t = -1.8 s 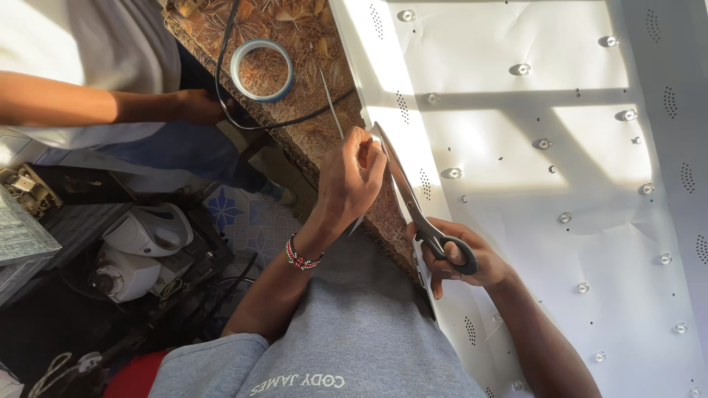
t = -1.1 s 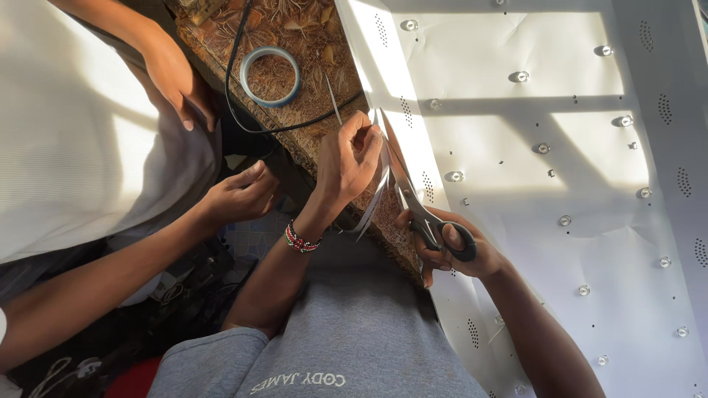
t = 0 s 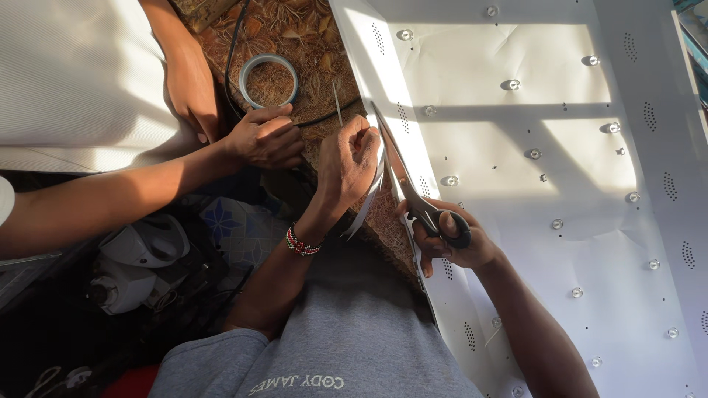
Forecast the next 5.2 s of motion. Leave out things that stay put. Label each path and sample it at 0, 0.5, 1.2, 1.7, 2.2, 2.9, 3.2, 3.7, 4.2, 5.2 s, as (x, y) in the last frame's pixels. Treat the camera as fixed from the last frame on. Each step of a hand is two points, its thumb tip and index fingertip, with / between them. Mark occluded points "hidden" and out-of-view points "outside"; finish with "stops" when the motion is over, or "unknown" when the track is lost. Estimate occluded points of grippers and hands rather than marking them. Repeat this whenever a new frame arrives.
black-handled scissors: (410, 196) (402, 176) (446, 220) (468, 261) (433, 267) (420, 223) (413, 247) (410, 216) (393, 178) (395, 164)
long thin white strip: (377, 180) (374, 184) (343, 150) (362, 161) (357, 142) (370, 118) (362, 116) (330, 174) (344, 161) (358, 145)
left hand: (370, 129)/(367, 150) (373, 131)/(368, 148) (345, 140)/(342, 138) (392, 157)/(353, 173) (382, 134)/(343, 156) (384, 118)/(353, 139) (378, 121)/(366, 135) (369, 93)/(351, 112) (362, 83)/(348, 101) (361, 74)/(356, 93)
right hand: (446, 215)/(399, 213) (439, 187)/(386, 192) (504, 256)/(424, 245) (515, 307)/(445, 286) (485, 300)/(415, 297) (469, 250)/(403, 249) (471, 272)/(403, 274) (454, 239)/(394, 238) (430, 193)/(377, 196) (430, 177)/(386, 187)

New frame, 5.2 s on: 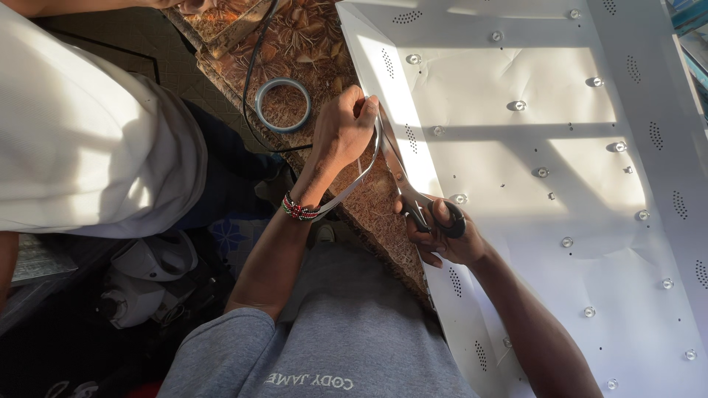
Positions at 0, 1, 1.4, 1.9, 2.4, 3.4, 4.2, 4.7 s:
black-handled scissors: (405, 186) (403, 188) (403, 183) (400, 177) (399, 165) (396, 147) (387, 127) (376, 109)
long thin white strip: (368, 167) (371, 170) (370, 169) (368, 170) (367, 167) (359, 160) (354, 150) (345, 135)
left hand: (372, 100)/(366, 118) (366, 101)/(364, 118) (368, 99)/(365, 119) (363, 97)/(363, 119) (364, 97)/(361, 120) (360, 86)/(357, 109) (353, 86)/(349, 108) (344, 58)/(345, 75)
right hand: (439, 199)/(395, 208) (437, 205)/(394, 209) (434, 201)/(391, 202) (428, 193)/(391, 197) (428, 178)/(389, 182) (424, 148)/(384, 159) (412, 139)/(379, 147) (407, 113)/(369, 132)

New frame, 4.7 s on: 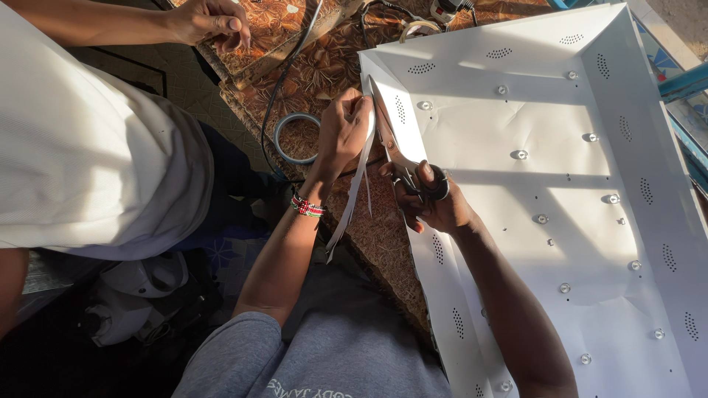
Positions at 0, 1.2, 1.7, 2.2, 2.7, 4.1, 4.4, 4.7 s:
black-handled scissors: (395, 154) (389, 132) (385, 122) (392, 129) (465, 191) (452, 270) (437, 291) (413, 341)
long thin white strip: (360, 171) (365, 162) (361, 157) (344, 148) (343, 105) hidden hidden hidden
left hand: (366, 102)/(365, 116) (362, 84)/(366, 98) (359, 81)/(365, 98) (331, 74)/(342, 88) outside (396, 177)/(374, 195) (395, 181)/(380, 196) (387, 176)/(381, 190)
right hand: (425, 160)/(386, 173) (413, 130)/(392, 174) (412, 126)/(375, 145) (420, 135)/(383, 150) (504, 224)/(443, 213) (490, 305)/(429, 283) (480, 335)/(415, 298) outside/(385, 336)

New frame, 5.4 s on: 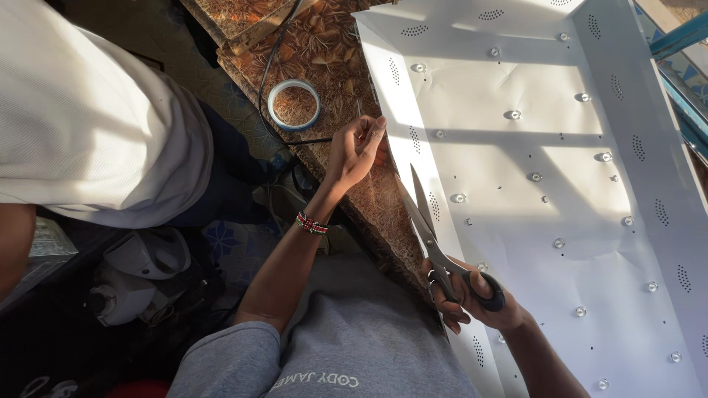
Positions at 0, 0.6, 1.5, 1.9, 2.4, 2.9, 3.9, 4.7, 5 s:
black-handled scissors: (434, 249) (419, 210) (405, 221) (349, 216) (361, 155) (346, 199) (394, 227) (419, 212) (412, 188)
left hand: (383, 121)/(367, 145) (384, 118)/(382, 131) (373, 118)/(376, 136) (373, 120)/(374, 126) (371, 130)/(368, 129) (373, 129)/(375, 134) (373, 124)/(373, 126) (376, 110)/(377, 128) (390, 103)/(387, 119)
right hand: (476, 280)/(423, 277) (466, 224)/(405, 233) (458, 245)/(394, 249) (410, 233)/(341, 247) (446, 192)/(393, 250) (422, 235)/(338, 243) (435, 284)/(380, 250) (480, 217)/(404, 232) (465, 191)/(398, 210)

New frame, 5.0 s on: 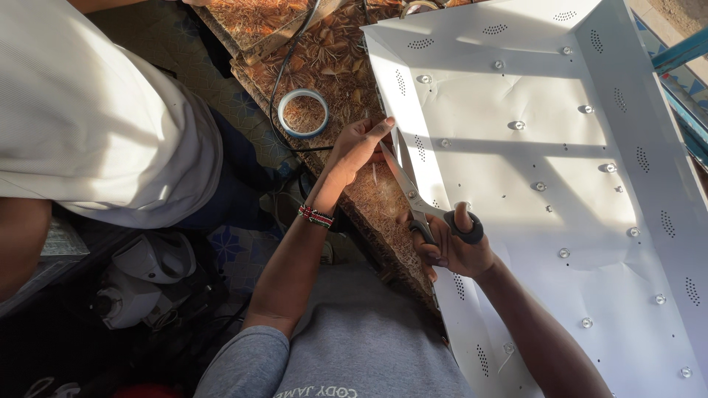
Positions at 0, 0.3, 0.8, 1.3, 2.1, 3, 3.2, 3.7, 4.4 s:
black-handled scissors: (415, 200) (417, 194) (429, 237) (423, 208) (421, 207) (429, 216) (433, 223) (437, 230) (435, 207)
right hand: (467, 203)/(401, 221) (472, 197)/(402, 215) (492, 249)/(416, 261) (478, 220)/(408, 230) (466, 227)/(410, 232) (476, 236)/(413, 235) (491, 250)/(415, 252) (482, 261)/(419, 248) (495, 222)/(419, 236)

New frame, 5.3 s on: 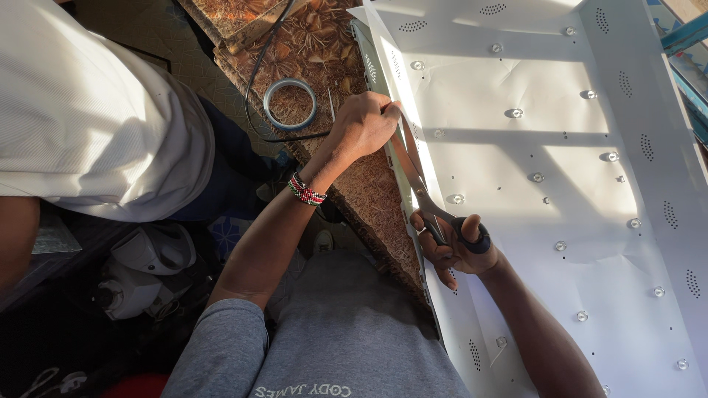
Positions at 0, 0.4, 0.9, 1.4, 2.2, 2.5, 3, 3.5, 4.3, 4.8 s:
black-handled scissors: (423, 198) (421, 199) (411, 193) (414, 196) (411, 188) (410, 187) (411, 190) (408, 182) (407, 172) (405, 171)
left hand: (394, 103)/(385, 128) (383, 89)/(372, 108) (384, 91)/(369, 108) (383, 92)/(371, 109) (386, 91)/(381, 106) (384, 90)/(383, 105) (383, 91)/(377, 105) (378, 84)/(366, 100) (383, 67)/(358, 87) (380, 58)/(366, 79)
right hand: (483, 218)/(416, 229) (477, 217)/(416, 229) (464, 213)/(397, 222) (461, 219)/(400, 221) (456, 206)/(396, 210) (453, 207)/(397, 211) (447, 213)/(400, 213) (445, 201)/(396, 207) (441, 193)/(394, 200) (438, 193)/(392, 199)

